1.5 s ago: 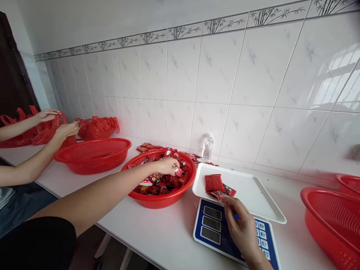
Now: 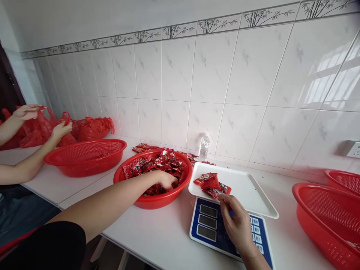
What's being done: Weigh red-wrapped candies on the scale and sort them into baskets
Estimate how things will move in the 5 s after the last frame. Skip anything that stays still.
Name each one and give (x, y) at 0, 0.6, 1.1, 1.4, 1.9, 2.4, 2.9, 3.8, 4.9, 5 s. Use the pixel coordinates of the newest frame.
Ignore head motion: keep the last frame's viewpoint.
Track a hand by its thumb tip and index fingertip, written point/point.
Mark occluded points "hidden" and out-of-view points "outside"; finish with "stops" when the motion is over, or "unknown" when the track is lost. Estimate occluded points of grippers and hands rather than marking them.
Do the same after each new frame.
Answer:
bunch of red-wrapped candies: (213, 185) (213, 185) (213, 185) (213, 185) (206, 179) (203, 178) (204, 176) (204, 178) (202, 167) (198, 170)
left hand: (172, 193)/(176, 191) (180, 164)/(175, 166) (187, 156)/(184, 160) (205, 169)/(204, 175) (199, 194)/(203, 193) (197, 195)/(201, 192) (187, 180)/(191, 176) stops
right hand: (223, 202)/(218, 199) (222, 203)/(218, 199) (223, 200)/(218, 198) (223, 200)/(218, 196) (206, 180)/(212, 167) (197, 180)/(200, 171) (202, 177)/(204, 173) (195, 180)/(199, 170) (199, 169)/(201, 166) (196, 173)/(199, 171)

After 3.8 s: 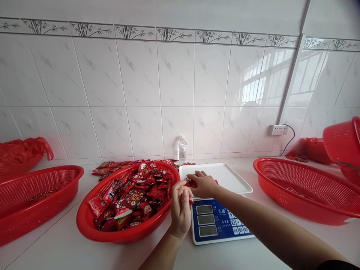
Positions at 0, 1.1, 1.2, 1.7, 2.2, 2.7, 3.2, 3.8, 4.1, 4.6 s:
bunch of red-wrapped candies: (195, 182) (190, 172) (187, 176) (188, 173) (193, 178) (187, 169) (185, 177) (182, 168) (183, 169) (193, 167)
left hand: (184, 191)/(186, 184) (185, 189)/(188, 184) (185, 189)/(188, 184) (188, 190)/(190, 184) (189, 190)/(190, 185) (189, 190)/(191, 185) (190, 190)/(192, 185) (190, 191)/(193, 186) (193, 192)/(196, 187) (193, 191)/(195, 187)
right hand: (186, 188)/(187, 175) (188, 174)/(188, 171) (186, 180)/(188, 177) (186, 178)/(188, 174) (192, 182)/(195, 176) (187, 177)/(189, 172) (185, 183)/(187, 178) (182, 172)/(185, 169) (183, 174)/(185, 170) (192, 171)/(193, 169)

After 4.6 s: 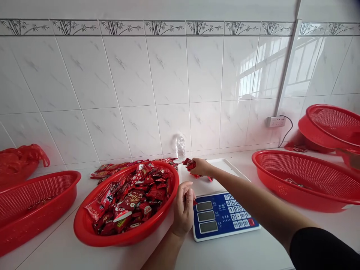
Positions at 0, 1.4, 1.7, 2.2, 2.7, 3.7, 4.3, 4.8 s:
bunch of red-wrapped candies: (191, 165) (203, 173) (198, 173) (194, 171) (219, 156) hidden hidden hidden
small orange-red candy: hidden hidden hidden hidden (195, 173) (195, 173) (223, 162) hidden
right hand: (190, 170)/(191, 167) (196, 171)/(203, 168) (191, 175)/(197, 170) (193, 173)/(195, 170) (216, 157)/(218, 156) (214, 166)/(212, 161) (220, 162)/(217, 161) (265, 162)/(262, 158)

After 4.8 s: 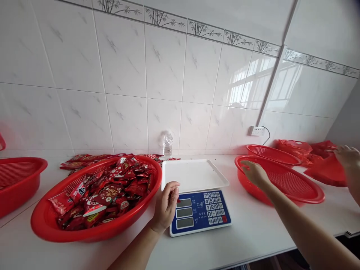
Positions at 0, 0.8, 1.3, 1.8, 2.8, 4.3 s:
small red and black candy: (178, 200) (185, 181) (202, 175) stops
left hand: (176, 189)/(180, 187) (189, 182)/(185, 179) (141, 207)/(150, 187) (149, 186)/(151, 171) (146, 194)/(149, 184) (143, 182)/(146, 178)
right hand: (242, 166)/(241, 163) (204, 186)/(201, 182) (203, 185)/(200, 182) (201, 184)/(199, 183) (201, 183)/(197, 183) (200, 184)/(196, 184)

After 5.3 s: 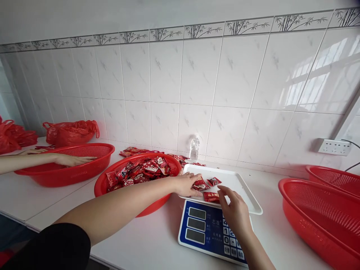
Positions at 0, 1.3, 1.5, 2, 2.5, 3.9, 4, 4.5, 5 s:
handful of red candy packets: hidden (204, 192) (204, 192) (204, 192) (204, 192) (204, 192) (204, 192) (218, 184) (225, 183)
dark red square candy packet: hidden hidden hidden hidden hidden (220, 187) (233, 183) (240, 181) (242, 180)
left hand: (206, 198)/(202, 175) (180, 169)/(176, 174) (158, 192)/(158, 186) (156, 181)/(158, 182) unknown
right hand: (220, 192)/(217, 189) (228, 191)/(225, 187) (225, 193)/(223, 188) (223, 194)/(221, 190) (223, 194)/(220, 191) (226, 189)/(224, 184) (236, 185)/(234, 182) (246, 184)/(241, 181) (248, 183)/(244, 180)

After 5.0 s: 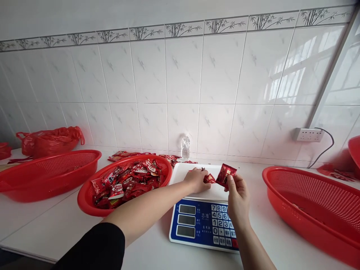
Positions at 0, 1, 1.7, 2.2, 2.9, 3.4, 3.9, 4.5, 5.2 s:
handful of red candy packets: (208, 178) (210, 178) (196, 172) (199, 177) (107, 145) hidden hidden hidden hidden
dark red square candy packet: (226, 175) (226, 177) (221, 179) (219, 179) (218, 187) hidden hidden (196, 185) (196, 185)
left hand: (211, 185)/(208, 180) (209, 187)/(206, 185) (200, 179)/(199, 174) (202, 184)/(199, 181) (117, 150)/(114, 146) unknown
right hand: (230, 177)/(228, 174) (230, 177)/(228, 175) (225, 180)/(224, 179) (224, 181)/(223, 178) (218, 190)/(222, 187) unknown

